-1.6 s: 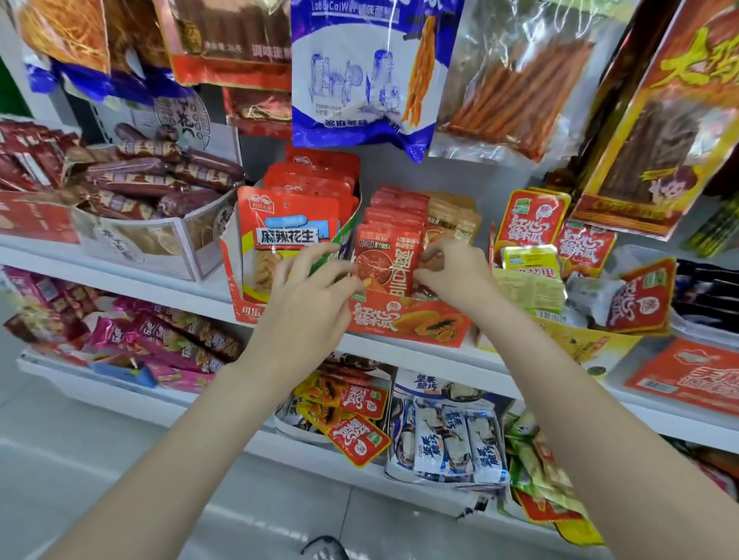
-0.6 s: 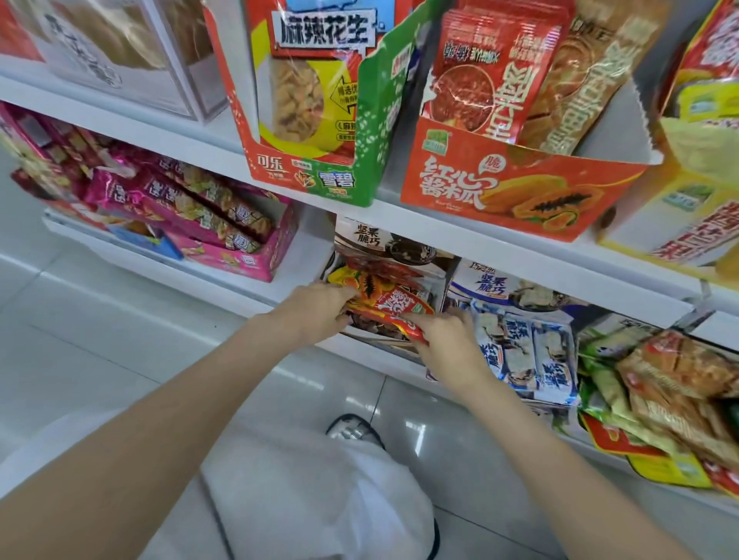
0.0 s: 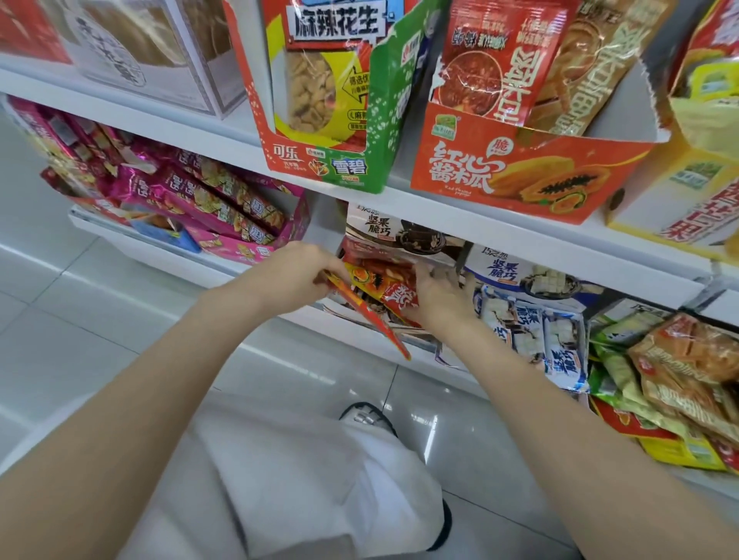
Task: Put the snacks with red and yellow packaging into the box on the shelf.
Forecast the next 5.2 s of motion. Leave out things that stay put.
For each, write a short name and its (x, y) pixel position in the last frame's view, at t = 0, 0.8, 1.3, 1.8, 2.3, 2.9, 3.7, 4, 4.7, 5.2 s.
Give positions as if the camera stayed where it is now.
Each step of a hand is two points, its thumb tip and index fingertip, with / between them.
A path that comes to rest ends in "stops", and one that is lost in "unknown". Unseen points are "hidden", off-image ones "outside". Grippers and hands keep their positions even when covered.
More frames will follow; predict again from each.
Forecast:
red and yellow papaya snack packet: (367, 312) (360, 323) (542, 309) outside hidden hidden hidden outside outside outside
red and yellow papaya snack packet: (387, 289) (542, 317) (686, 430) outside hidden outside hidden outside outside outside
pale yellow and green snack packet: (707, 127) (707, 127) (707, 127) (707, 127) (707, 127) (707, 127) outside (684, 165) outside outside
left hand: (329, 284)/(353, 276) (344, 293)/(351, 236) (472, 319)/(468, 285) (697, 374)/outside outside outside outside outside outside outside
right hand: (399, 310)/(417, 264) (619, 354)/(605, 332) outside/(711, 357) outside unknown

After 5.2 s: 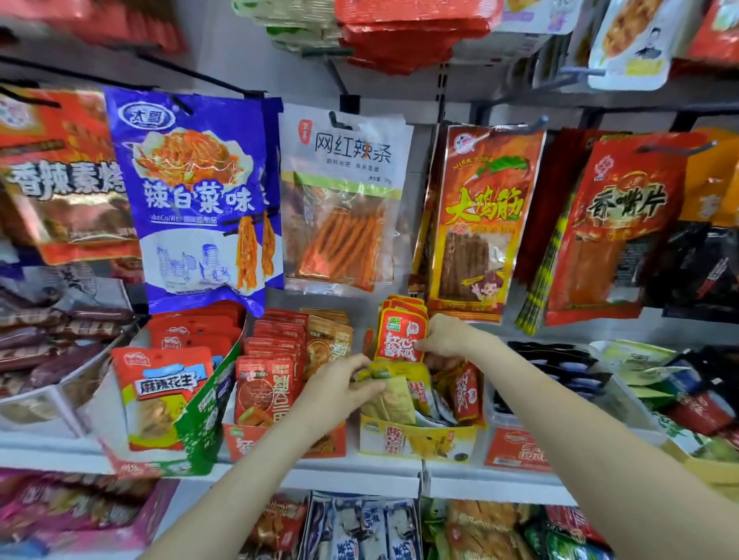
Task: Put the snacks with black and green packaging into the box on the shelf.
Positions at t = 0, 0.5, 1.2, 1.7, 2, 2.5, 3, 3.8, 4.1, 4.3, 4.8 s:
red and yellow papaya snack packet: (402, 327) (412, 322) (424, 332) stops
red and yellow papaya snack packet: (401, 341) (431, 335) (424, 355) stops
yellow mango snack packets: (410, 384) (410, 384) (451, 305) (675, 510) outside outside outside outside outside outside outside
bunch of black, green and red snack packets: (582, 551) (582, 551) (582, 551) (582, 551) (582, 551) (582, 551) (594, 558) (595, 557) outside outside outside
pale yellow and green snack packet: (389, 401) (393, 397) (390, 397) (384, 386) stops
left hand: (389, 381)/(381, 377) (374, 385)/(376, 361) (365, 394)/(369, 353) (565, 530)/(529, 455) outside outside outside/(568, 505) (566, 558)/(574, 531) outside outside outside
right hand: (413, 344)/(423, 355) (430, 319)/(432, 312) (479, 288)/(474, 290) (731, 475)/(703, 458) outside outside outside/(686, 557) outside outside/(656, 546) outside/(646, 540) outside

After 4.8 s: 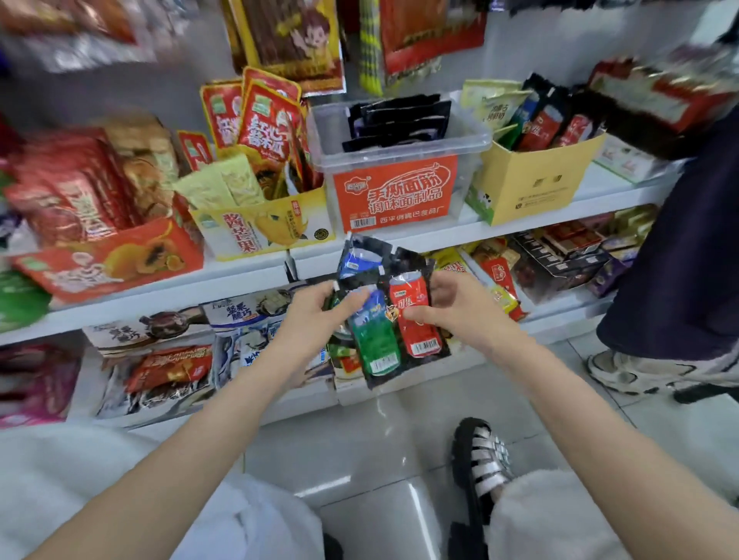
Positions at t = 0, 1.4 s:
bunch of black, green and red snack packets: (389, 314) outside
left hand: (369, 291)/(369, 295) (349, 25)/(354, 8)
right hand: (399, 311)/(404, 294) outside

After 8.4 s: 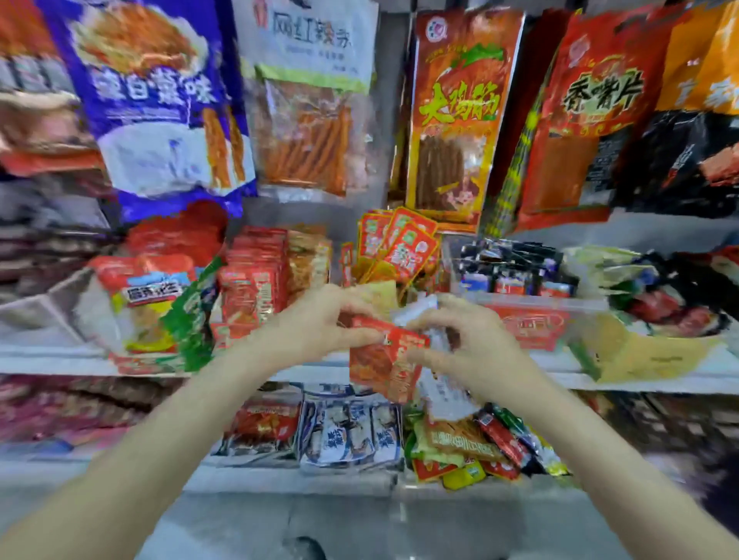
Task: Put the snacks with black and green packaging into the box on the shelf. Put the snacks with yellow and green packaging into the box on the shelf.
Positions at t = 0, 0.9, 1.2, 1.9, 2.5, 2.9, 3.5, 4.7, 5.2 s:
small red snack packet: (387, 358) (258, 281) (245, 297) stops
blue and white snack packet: (436, 364) (282, 263) (266, 279) (303, 338) (386, 455) (363, 432) (375, 423) (379, 434) (379, 434)
pale yellow and green snack packet: (375, 298) (375, 298) (375, 298) (375, 298) (375, 298) (375, 298) (375, 298) (345, 293) (539, 278)
left hand: (380, 338)/(379, 340) (205, 322)/(219, 320) (218, 321)/(231, 313) (274, 357)/(285, 334) (306, 463)/(305, 454) (294, 481)/(307, 437) (311, 487)/(315, 455) (301, 287)/(320, 288) (404, 287)/(436, 274)
right hand: (398, 348)/(399, 324) (258, 254)/(265, 245) (249, 296)/(258, 282) (302, 342)/(311, 327) (384, 465)/(388, 448) (374, 446)/(375, 420) (374, 450)/(359, 421) (410, 281)/(404, 255) (557, 280)/(564, 268)

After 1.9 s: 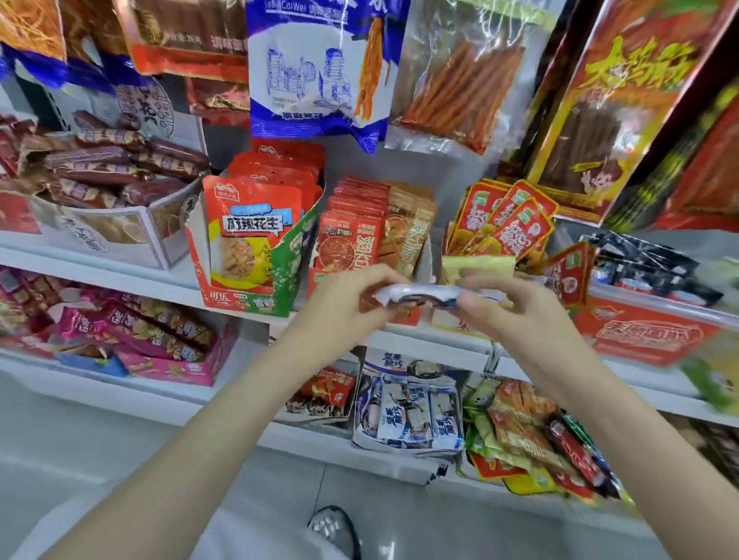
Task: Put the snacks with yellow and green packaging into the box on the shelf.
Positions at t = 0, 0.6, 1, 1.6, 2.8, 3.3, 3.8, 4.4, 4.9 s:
blue and white snack packet: (436, 296) (465, 441) (431, 412) (441, 406) (447, 417) stops
pale yellow and green snack packet: (478, 270) (478, 270) (478, 270) (478, 270) (472, 258) (734, 278) outside outside outside
left hand: (402, 310)/(416, 288) (372, 431)/(368, 421) (358, 446)/(371, 405) (373, 456)/(375, 425) (433, 241)/(464, 244) (567, 259)/(613, 251) outside (737, 296)/(719, 301) outside
right hand: (451, 298)/(451, 286) (463, 450)/(472, 434) (445, 429)/(447, 403) (438, 433)/(424, 400) (566, 256)/(554, 227) outside outside outside outside

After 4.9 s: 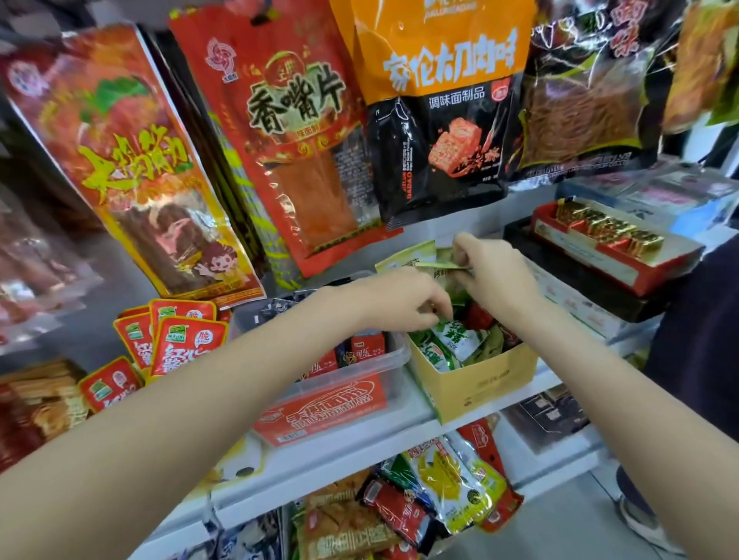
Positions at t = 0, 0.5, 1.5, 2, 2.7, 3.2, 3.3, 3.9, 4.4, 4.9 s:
pale yellow and green snack packet: (439, 268) (459, 279) (432, 291) stops
green and white snack packet: (433, 351) (437, 346) (227, 546) outside outside outside outside outside outside hidden
green and white snack packet: (458, 339) (448, 349) (283, 521) outside outside outside outside outside outside hidden
pale yellow and green snack packets: (304, 557) (304, 557) (304, 557) (304, 557) (305, 553) (312, 500) (325, 482) (356, 479) (338, 542) (372, 521)
red and yellow papaya snack packet: hidden hidden hidden hidden hidden (314, 542) (317, 539) (321, 526) outside hidden
left hand: (437, 313)/(454, 310) (430, 351)/(449, 325) (264, 511)/(262, 466) outside outside outside outside (293, 542)/outside (291, 549)/(286, 500) outside/(336, 541)
right hand: (455, 271)/(459, 260) (472, 272)/(486, 263) (261, 549)/(261, 469) outside outside/(291, 535) (329, 517)/(307, 496) (338, 504)/(320, 479) (361, 513)/(344, 490) outside/(327, 520) (389, 524)/(397, 546)

